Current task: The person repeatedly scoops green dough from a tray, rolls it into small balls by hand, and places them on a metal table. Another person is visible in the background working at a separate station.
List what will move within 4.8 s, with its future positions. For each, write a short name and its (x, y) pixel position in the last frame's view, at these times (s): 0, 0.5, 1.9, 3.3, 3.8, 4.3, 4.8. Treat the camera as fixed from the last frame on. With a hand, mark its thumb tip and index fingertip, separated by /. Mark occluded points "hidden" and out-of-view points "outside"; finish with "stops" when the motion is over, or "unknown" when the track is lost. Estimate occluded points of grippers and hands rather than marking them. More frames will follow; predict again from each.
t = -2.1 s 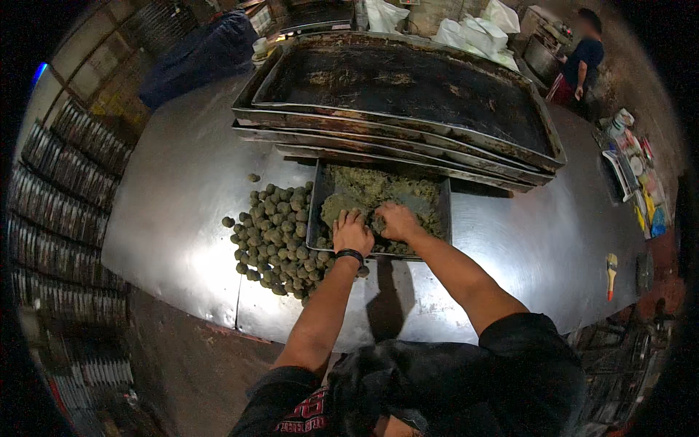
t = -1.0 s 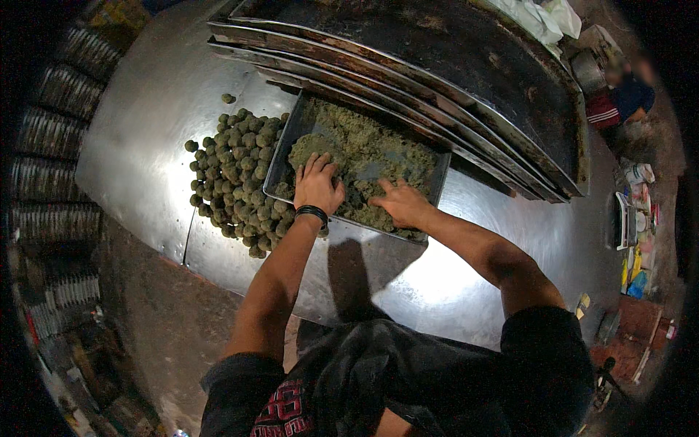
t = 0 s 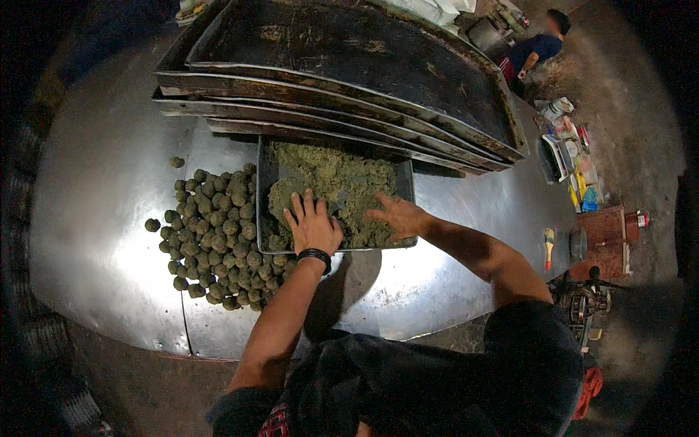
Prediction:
lump of green dough: (379, 222) (372, 199) (362, 200) (362, 178) (363, 180) (362, 182) (359, 184)
left hand: (330, 217)/(317, 199) (320, 211)/(308, 196) (317, 211)/(298, 192) (358, 154)/(357, 151) (361, 156)/(369, 161) (355, 160)/(363, 163) (354, 161)/(363, 163)
right hand: (398, 231)/(368, 213) (387, 222)/(368, 198) (371, 220)/(362, 189) (377, 157)/(363, 153) (370, 162)/(362, 162) stops

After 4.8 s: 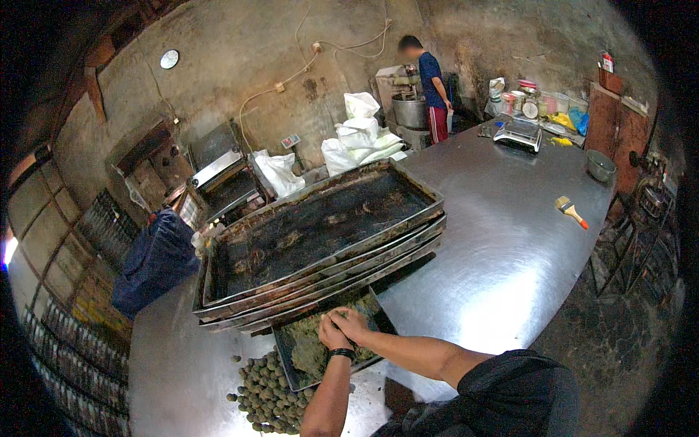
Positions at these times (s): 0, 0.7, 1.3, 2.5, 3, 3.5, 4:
lump of green dough: (339, 326) (326, 324) (336, 318) (325, 321) (328, 315) (330, 327) (331, 321)
left hand: (324, 315)/(334, 312) (305, 320)/(315, 312) (307, 313)/(320, 316) (311, 316)/(314, 309) (306, 313)/(315, 306) (309, 318)/(320, 312) (312, 320)/(324, 313)
right hand: (332, 312)/(336, 310) (316, 322)/(318, 296) (321, 311)/(331, 304) (324, 305)/(331, 303) (317, 315)/(320, 298) (323, 315)/(323, 310) (319, 319)/(327, 300)

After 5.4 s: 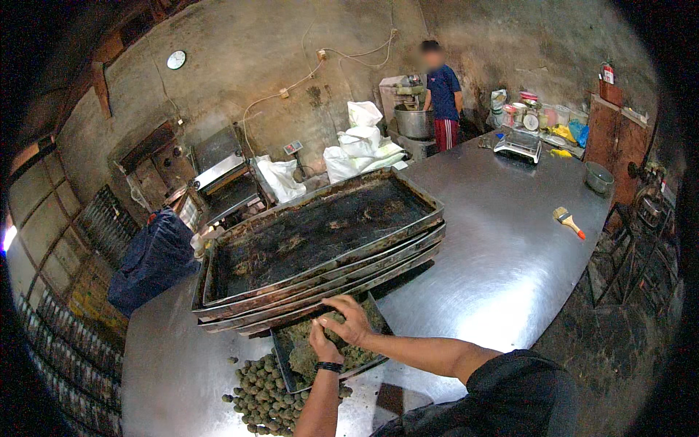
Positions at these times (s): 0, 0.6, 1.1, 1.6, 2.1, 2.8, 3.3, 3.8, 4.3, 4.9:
right hand: (323, 321)/(327, 303) (319, 320)/(319, 315) (323, 321)/(324, 316) (318, 321)/(317, 316) (326, 316)/(327, 311) (322, 320)/(323, 316) (327, 309)/(328, 303) (314, 325)/(316, 315) (349, 302)/(345, 306) (325, 327)/(323, 315)

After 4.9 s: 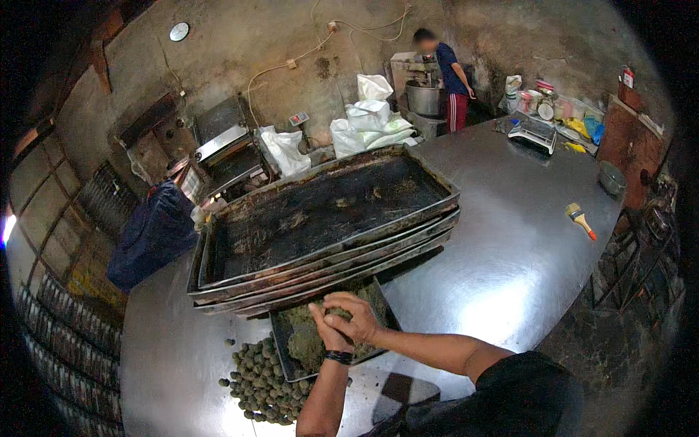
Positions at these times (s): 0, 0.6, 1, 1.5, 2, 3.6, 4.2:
lump of green dough: (337, 318) (331, 305) (333, 318) (329, 323) (334, 315) (336, 326) (327, 332)
left hand: (310, 307)/(330, 298) (298, 297)/(317, 293) (308, 312)/(323, 304) (310, 307)/(320, 305) (312, 312)/(327, 307) (313, 313)/(331, 308) (305, 325)/(322, 313)
right hand: (330, 317)/(329, 304) (324, 294)/(326, 288) (324, 327)/(327, 310) (329, 310)/(331, 307) (327, 321)/(331, 291) (328, 324)/(329, 313) (326, 343)/(318, 322)

